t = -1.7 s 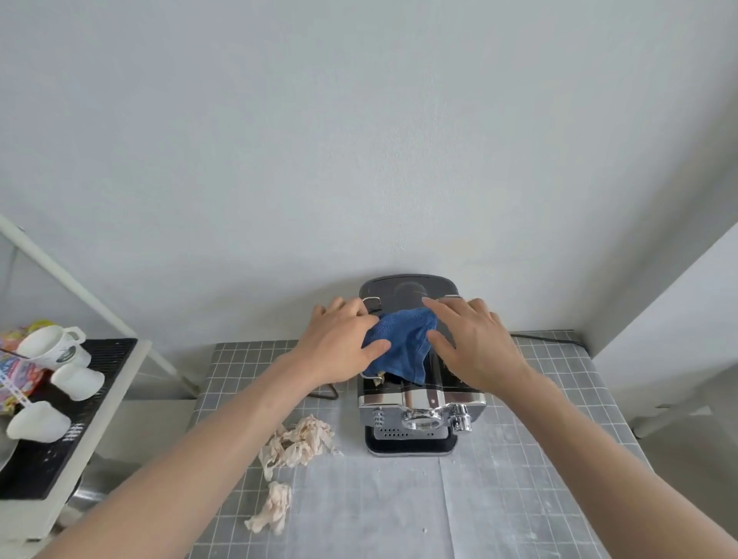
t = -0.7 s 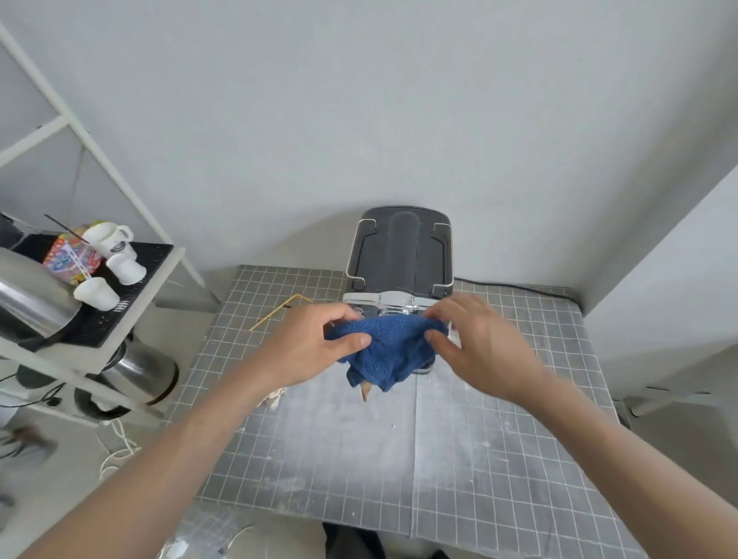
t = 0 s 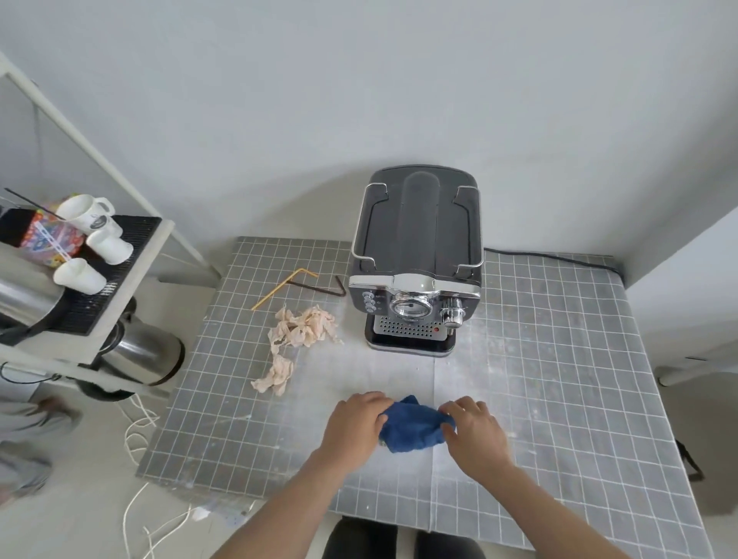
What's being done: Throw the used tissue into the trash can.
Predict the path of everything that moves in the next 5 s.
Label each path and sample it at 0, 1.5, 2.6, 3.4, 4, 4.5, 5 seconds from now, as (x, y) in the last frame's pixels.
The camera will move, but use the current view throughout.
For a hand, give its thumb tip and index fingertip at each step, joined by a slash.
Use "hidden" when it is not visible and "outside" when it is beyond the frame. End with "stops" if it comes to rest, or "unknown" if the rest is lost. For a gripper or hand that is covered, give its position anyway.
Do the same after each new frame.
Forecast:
blue cloth: (413, 424) (396, 423) stops
small crumpled tissue: (274, 375) (274, 375) (277, 378) (371, 458) outside outside outside
large crumpled tissue: (303, 327) (303, 327) (294, 338) (444, 410) outside outside outside
left hand: (381, 414)/(393, 404) (277, 379)/(279, 348) (267, 382)/(277, 364) (361, 465)/(367, 442) outside outside outside
right hand: (448, 422)/(440, 409) (304, 354)/(302, 325) (318, 334)/(301, 326) (479, 424)/(463, 408) outside outside outside

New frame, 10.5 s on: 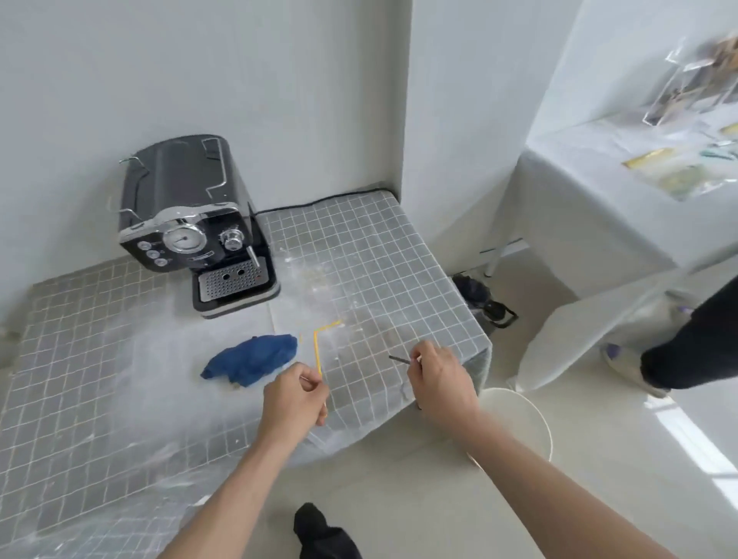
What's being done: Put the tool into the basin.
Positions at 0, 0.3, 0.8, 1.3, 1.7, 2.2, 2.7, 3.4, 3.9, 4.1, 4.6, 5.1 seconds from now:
blue cloth: (250, 358) (250, 358) (250, 358) (250, 358) (250, 358) (250, 358) (250, 358) (250, 358) (261, 362) (261, 365) (322, 337) (424, 316)
yellow bent straw: (317, 343) (457, 358) (534, 400) (520, 415) (510, 426) hidden hidden hidden hidden hidden hidden hidden
black bent straw: (401, 360) (500, 391) (535, 437) (497, 446) (487, 449) stops
left hand: (318, 393)/(321, 387) (451, 403)/(455, 402) (525, 428)/(530, 430) (504, 440)/(501, 434) (510, 449)/(500, 425) (522, 415)/(505, 381) (423, 375)/(405, 339) (225, 361)/(219, 343) (229, 355)/(226, 351) (234, 360)/(233, 361) (298, 327)/(294, 331) (404, 307)/(399, 313)
right hand: (418, 357)/(417, 361) (547, 405)/(542, 402) (583, 447)/(577, 445) (532, 449)/(532, 444) (533, 461)/(533, 453) (553, 431)/(550, 420) (465, 353)/(461, 343) (292, 328)/(297, 317) (278, 348)/(280, 335) (280, 349)/(285, 346) (343, 323)/(346, 319) (447, 302)/(443, 297)

